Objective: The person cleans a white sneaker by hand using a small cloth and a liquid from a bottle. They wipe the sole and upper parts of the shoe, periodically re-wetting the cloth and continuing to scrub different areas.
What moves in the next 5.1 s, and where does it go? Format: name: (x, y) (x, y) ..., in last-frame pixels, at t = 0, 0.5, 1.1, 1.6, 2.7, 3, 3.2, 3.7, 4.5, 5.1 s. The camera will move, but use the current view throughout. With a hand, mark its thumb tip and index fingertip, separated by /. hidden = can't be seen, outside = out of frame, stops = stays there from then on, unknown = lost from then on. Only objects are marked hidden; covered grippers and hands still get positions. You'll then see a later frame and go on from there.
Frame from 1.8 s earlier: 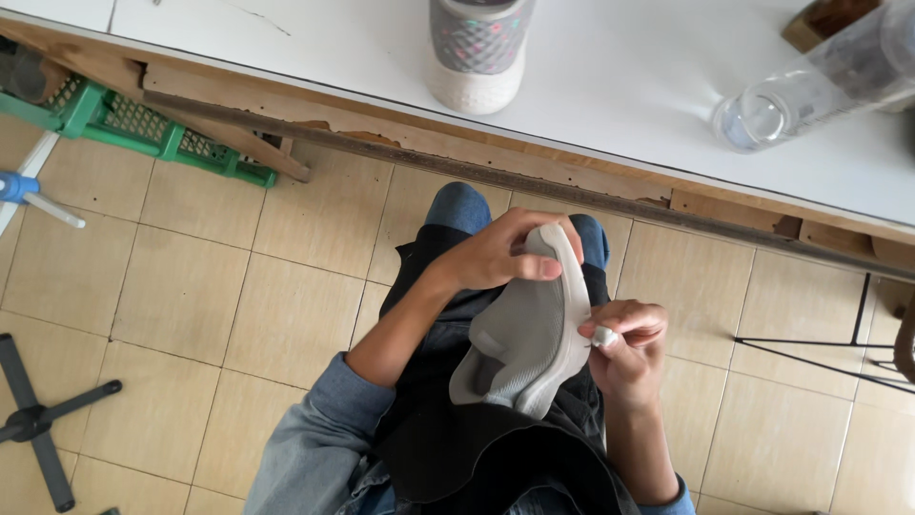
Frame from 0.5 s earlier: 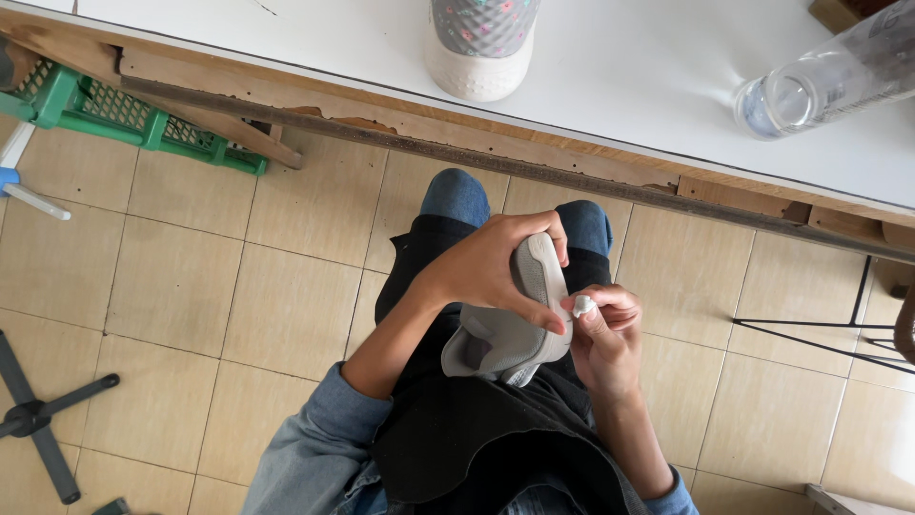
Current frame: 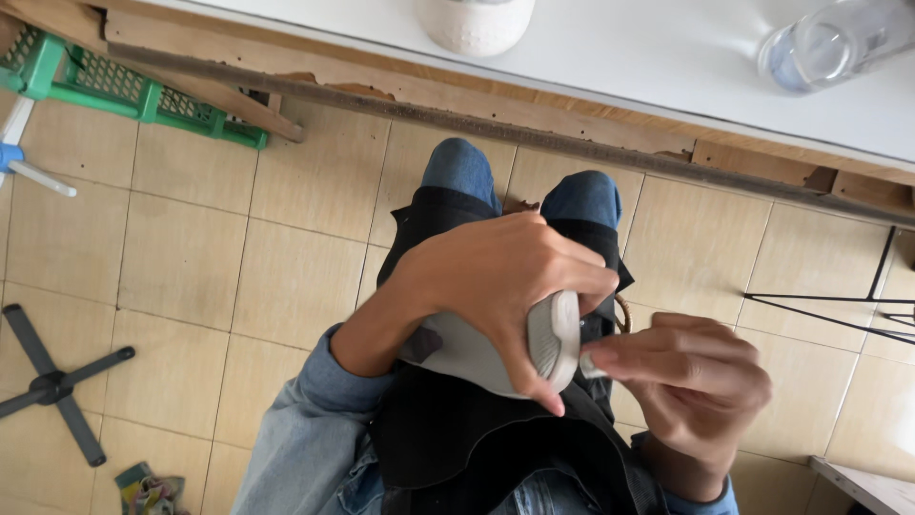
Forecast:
light grey sneaker with white sole: (503, 343) (508, 338) (527, 387) (514, 329) (455, 315) (455, 318) (461, 317) (463, 310) (509, 290) (535, 248)
small white cloth wad: (590, 363) (587, 390) (582, 425) hidden hidden hidden hidden (489, 386) (552, 330) (643, 285)
left hand: (554, 423)/(558, 318) (576, 391)/(570, 289) (567, 497)/(576, 351) (561, 285)/(549, 231) (446, 210)/(437, 233) (445, 210)/(431, 236) (452, 215)/(445, 235) (467, 254)/(452, 236) (513, 298)/(482, 326) (565, 325)/(533, 271)
right hand: (619, 368)/(607, 374) (618, 350)/(604, 359) (606, 446)/(598, 444) (612, 352)/(587, 352) (509, 363)/(489, 373) (505, 345)/(485, 351) (508, 370)/(490, 378) (496, 391)/(487, 387) (555, 334)/(552, 328) (652, 289)/(647, 284)

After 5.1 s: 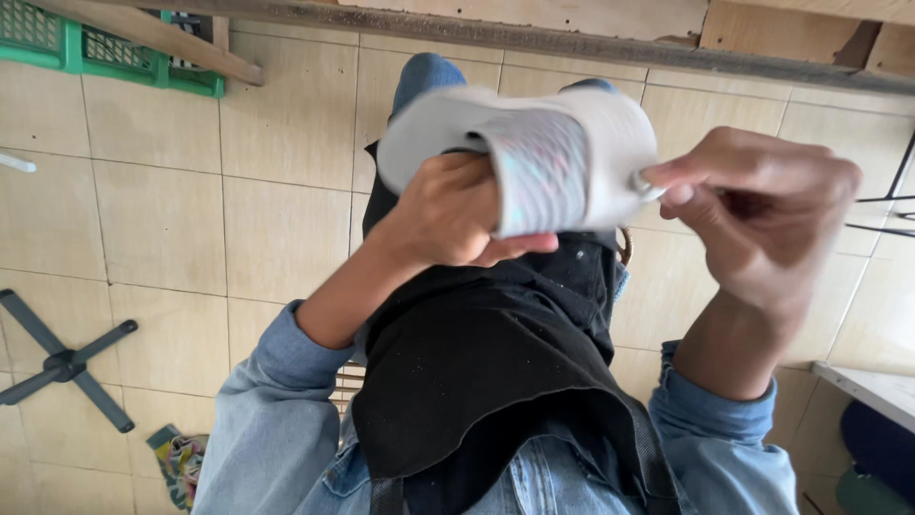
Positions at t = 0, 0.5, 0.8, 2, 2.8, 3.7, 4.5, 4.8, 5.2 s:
light grey sneaker with white sole: (515, 157) (485, 196) (464, 197) (457, 218) (442, 217) (469, 244) (476, 194) (448, 177) (435, 183)
small white cloth wad: (646, 186) hidden hidden (467, 217) (464, 311) (498, 238) (509, 173) (501, 266) (620, 169)
left hand: (556, 246)/(515, 186) (452, 148)/(468, 140) (428, 141)/(446, 146) (460, 156)/(422, 139) (457, 241)/(413, 174) (458, 217)/(513, 224) (487, 118)/(514, 182) (434, 74)/(500, 161) (408, 56)/(487, 171)
right hand: (657, 190)/(652, 184) (535, 153)/(513, 170) (493, 160)/(476, 167) (476, 223)/(466, 219) (474, 311)/(462, 311) (524, 239)/(509, 244) (532, 169)/(517, 179) (549, 230)/(514, 269) (632, 169)/(633, 168)

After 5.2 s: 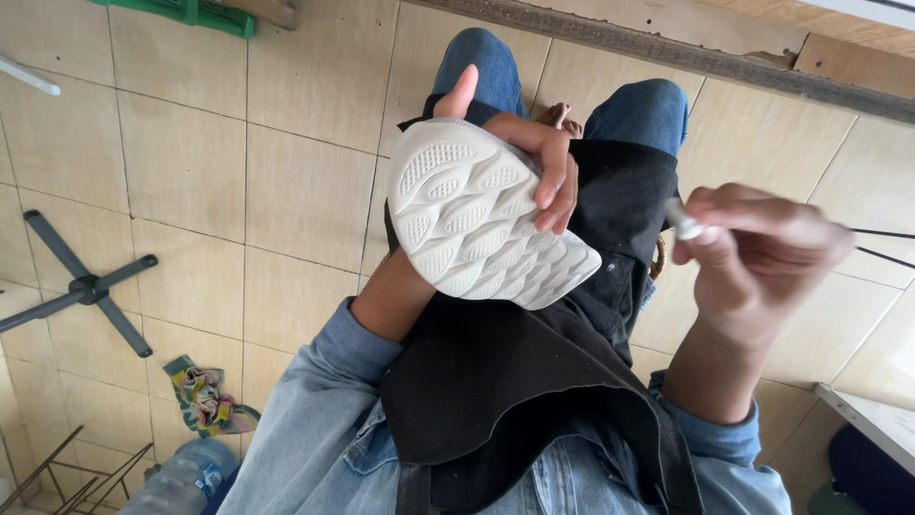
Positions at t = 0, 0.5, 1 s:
light grey sneaker with white sole: (483, 217) (488, 222) (514, 208)
small white cloth wad: (685, 223) (649, 207) (596, 249)
left hand: (472, 74)/(541, 212) (451, 61)/(530, 182) (402, 89)/(499, 65)
right hand: (699, 226)/(700, 225) (657, 217)/(656, 204) (601, 262)/(600, 248)

